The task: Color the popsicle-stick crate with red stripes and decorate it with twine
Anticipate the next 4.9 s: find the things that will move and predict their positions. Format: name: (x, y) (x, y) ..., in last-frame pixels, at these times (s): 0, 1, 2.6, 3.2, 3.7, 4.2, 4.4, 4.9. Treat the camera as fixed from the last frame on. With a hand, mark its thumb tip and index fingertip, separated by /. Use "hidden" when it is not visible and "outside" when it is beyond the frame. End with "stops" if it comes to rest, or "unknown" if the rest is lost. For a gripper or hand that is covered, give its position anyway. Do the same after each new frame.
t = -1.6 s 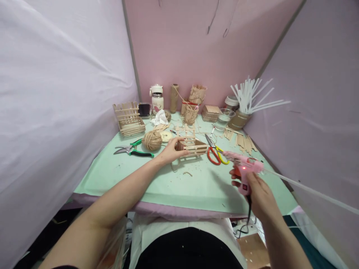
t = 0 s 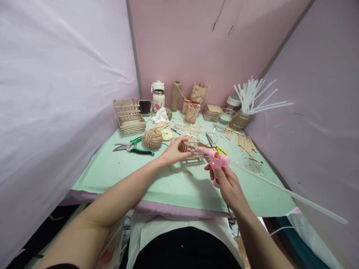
pink hot glue gun: (215, 159) (215, 158) (250, 171) (252, 167) stops
left hand: (192, 154)/(189, 140) (193, 155)/(189, 140) (194, 155)/(190, 136) (197, 162)/(198, 141) stops
right hand: (216, 165)/(207, 169) (216, 164)/(209, 170) (250, 172)/(255, 168) (197, 150)/(197, 154) (196, 152)/(196, 154) stops

